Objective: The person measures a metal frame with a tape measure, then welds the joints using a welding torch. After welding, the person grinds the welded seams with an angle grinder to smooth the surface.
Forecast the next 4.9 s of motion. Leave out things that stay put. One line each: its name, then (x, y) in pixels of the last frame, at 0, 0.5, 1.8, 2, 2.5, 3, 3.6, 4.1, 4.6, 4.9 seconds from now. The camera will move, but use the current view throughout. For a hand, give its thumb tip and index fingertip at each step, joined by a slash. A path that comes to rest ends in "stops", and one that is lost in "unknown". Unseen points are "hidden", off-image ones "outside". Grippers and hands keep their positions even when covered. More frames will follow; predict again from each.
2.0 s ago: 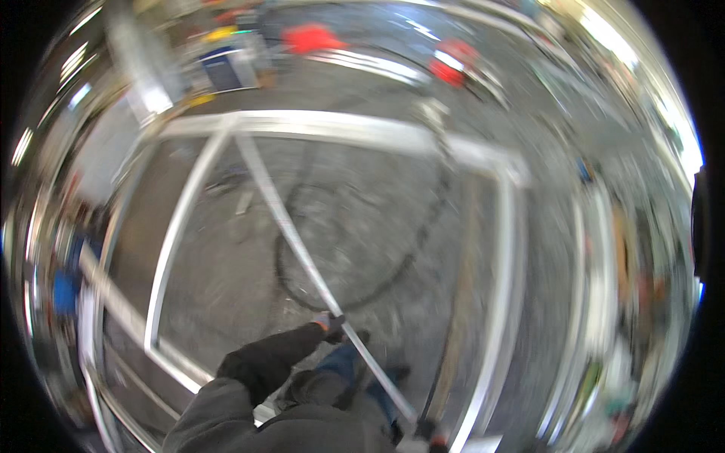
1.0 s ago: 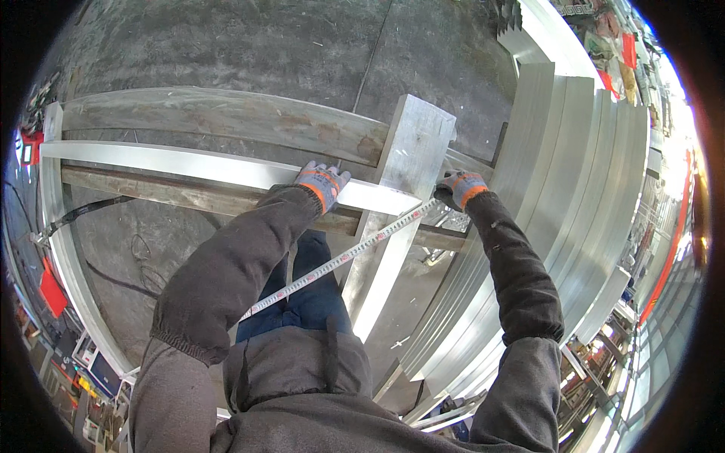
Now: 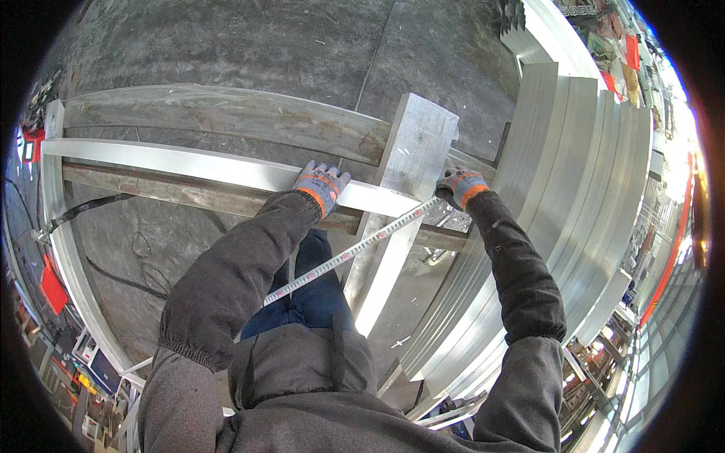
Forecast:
blue tape measure: (445, 194) (445, 193) (284, 264) (247, 273) (187, 222) (105, 94) (78, 119) stops
silver welding torch with black cable: (38, 236) (38, 236) (38, 236) (38, 236) (38, 236) (38, 236) (40, 235) (42, 182) (51, 170) (52, 166)
left hand: (335, 204)/(344, 175) (337, 200)/(345, 174) (220, 309)/(202, 296) (217, 346)/(207, 346) (232, 328)/(231, 327) (117, 291)/(119, 282) (52, 234)/(55, 230) (59, 179)/(58, 159) (70, 178)/(73, 162) (71, 182)/(73, 163)
right hand: (447, 193)/(445, 191) (445, 191)/(444, 191) (291, 272)/(281, 257) (241, 272)/(235, 258) (191, 224)/(182, 204) (114, 97)/(114, 77) (70, 208)/(65, 189) (42, 219)/(58, 220) (40, 198)/(57, 194) (39, 194)/(57, 186)

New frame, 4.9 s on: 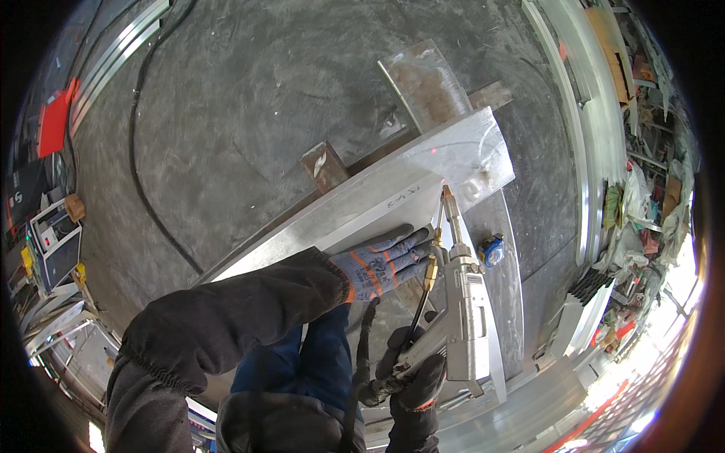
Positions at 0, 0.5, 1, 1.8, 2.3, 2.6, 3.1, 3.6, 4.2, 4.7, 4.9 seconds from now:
silver welding torch with black cable: (464, 314) (466, 313) (466, 312) (468, 312) (465, 317) (462, 319) (458, 325) (453, 332) (475, 305) (475, 299) (475, 299)
right hand: (437, 355)/(424, 321) (440, 353)/(416, 322) (439, 354)/(410, 327) (444, 357)/(432, 328) (427, 364)/(429, 335) (434, 367)/(428, 339) (418, 370)/(408, 356) (424, 375)/(401, 359) (451, 352)/(434, 314) (446, 345)/(433, 310) (448, 344)/(436, 310)

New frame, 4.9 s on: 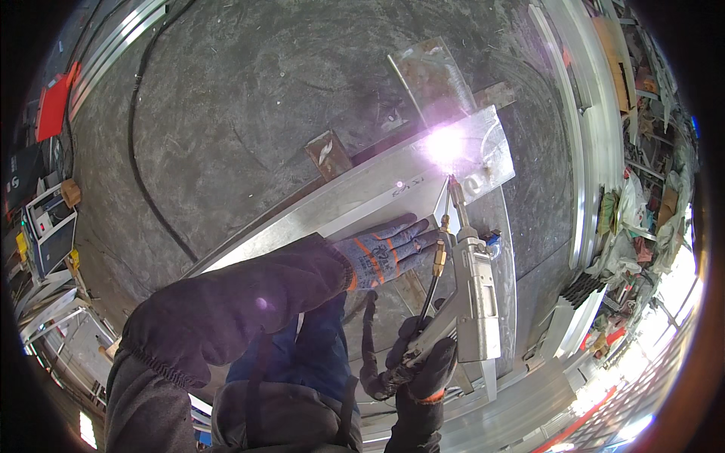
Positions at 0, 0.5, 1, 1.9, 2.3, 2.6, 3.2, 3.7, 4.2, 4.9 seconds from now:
silver welding torch with black cable: (475, 297) (473, 296) (504, 367) outside outside (468, 425) (467, 420) (456, 422) (460, 422) (469, 419)
left hand: (399, 267)/(424, 248) (399, 265)/(429, 245) (394, 250)/(421, 230) (405, 259)/(433, 239) (495, 351)/(510, 342) (503, 339)/(509, 330) (502, 339)/(503, 329) (477, 389)/(480, 390) (478, 385)/(478, 384) (502, 348)/(504, 338)
right hand: (449, 340)/(436, 307) (450, 338)/(435, 306) (477, 387)/(447, 354) outside outside/(450, 439) (464, 431)/(462, 417) (470, 427)/(461, 413) (459, 429)/(451, 414) (463, 430)/(456, 415) (473, 426)/(464, 412)

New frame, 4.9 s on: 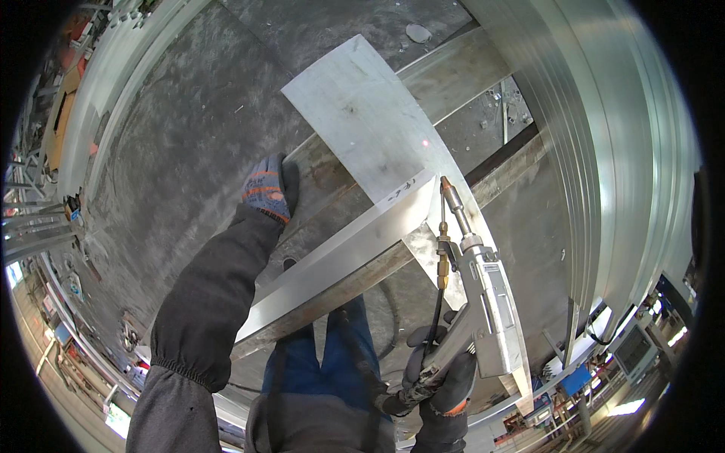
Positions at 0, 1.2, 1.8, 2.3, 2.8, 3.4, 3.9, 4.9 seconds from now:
silver welding torch with black cable: (488, 308) (482, 312) (481, 312) (483, 312) (480, 317) (476, 324) (473, 329) (480, 330)
right hand: (472, 356)/(435, 323) (458, 355)/(433, 324) (460, 356)/(422, 333) (461, 354)/(424, 344) (462, 356)/(420, 348) (453, 360)/(441, 335) (444, 364)/(421, 352) (459, 368)/(437, 340)

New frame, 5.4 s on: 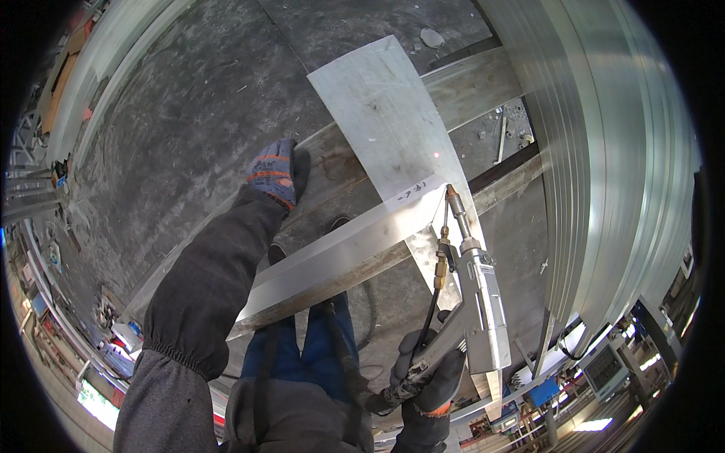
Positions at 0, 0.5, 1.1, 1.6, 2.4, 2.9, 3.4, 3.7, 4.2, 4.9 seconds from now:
silver welding torch with black cable: (480, 309) (479, 308) (484, 306) (486, 344) outside outside (466, 428) (472, 424) (480, 423) (480, 422)
left hand: (306, 154)/(292, 147) (305, 154)/(292, 146) (298, 162)/(293, 150) (302, 155)/(295, 145) (395, 194)/(394, 170) (479, 385)/(492, 378) (484, 387)/(497, 375) (484, 387)/(495, 379) stops
right hand: (465, 350)/(424, 330) (463, 350)/(420, 334) (456, 346)/(427, 337) (459, 374)/(424, 354) outside outside/(447, 443) (463, 433)/(459, 422) (474, 430)/(466, 419) (483, 428)/(473, 419) (485, 427)/(473, 418)

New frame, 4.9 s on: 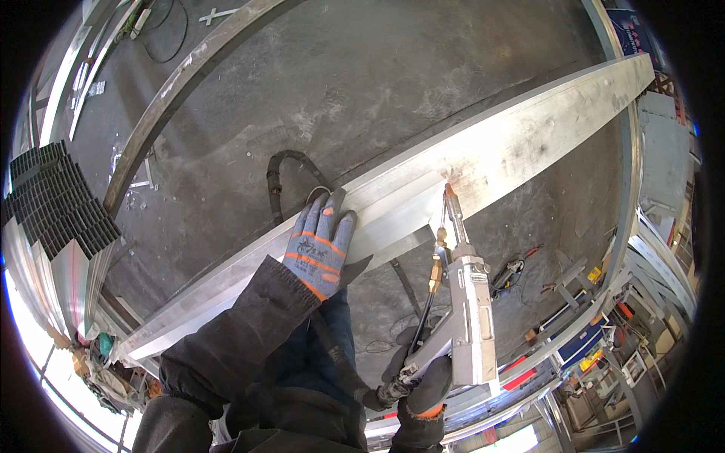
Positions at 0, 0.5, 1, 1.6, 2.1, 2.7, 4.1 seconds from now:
silver welding torch with black cable: (470, 316) (469, 314) (471, 313) (466, 320) (463, 326) (458, 333) (456, 434)
left hand: (356, 257)/(348, 215) (346, 252)/(350, 212) (354, 249)/(349, 213) (359, 249)/(348, 211) (353, 246)/(348, 211) (359, 244)/(348, 209) (347, 216)/(343, 173)

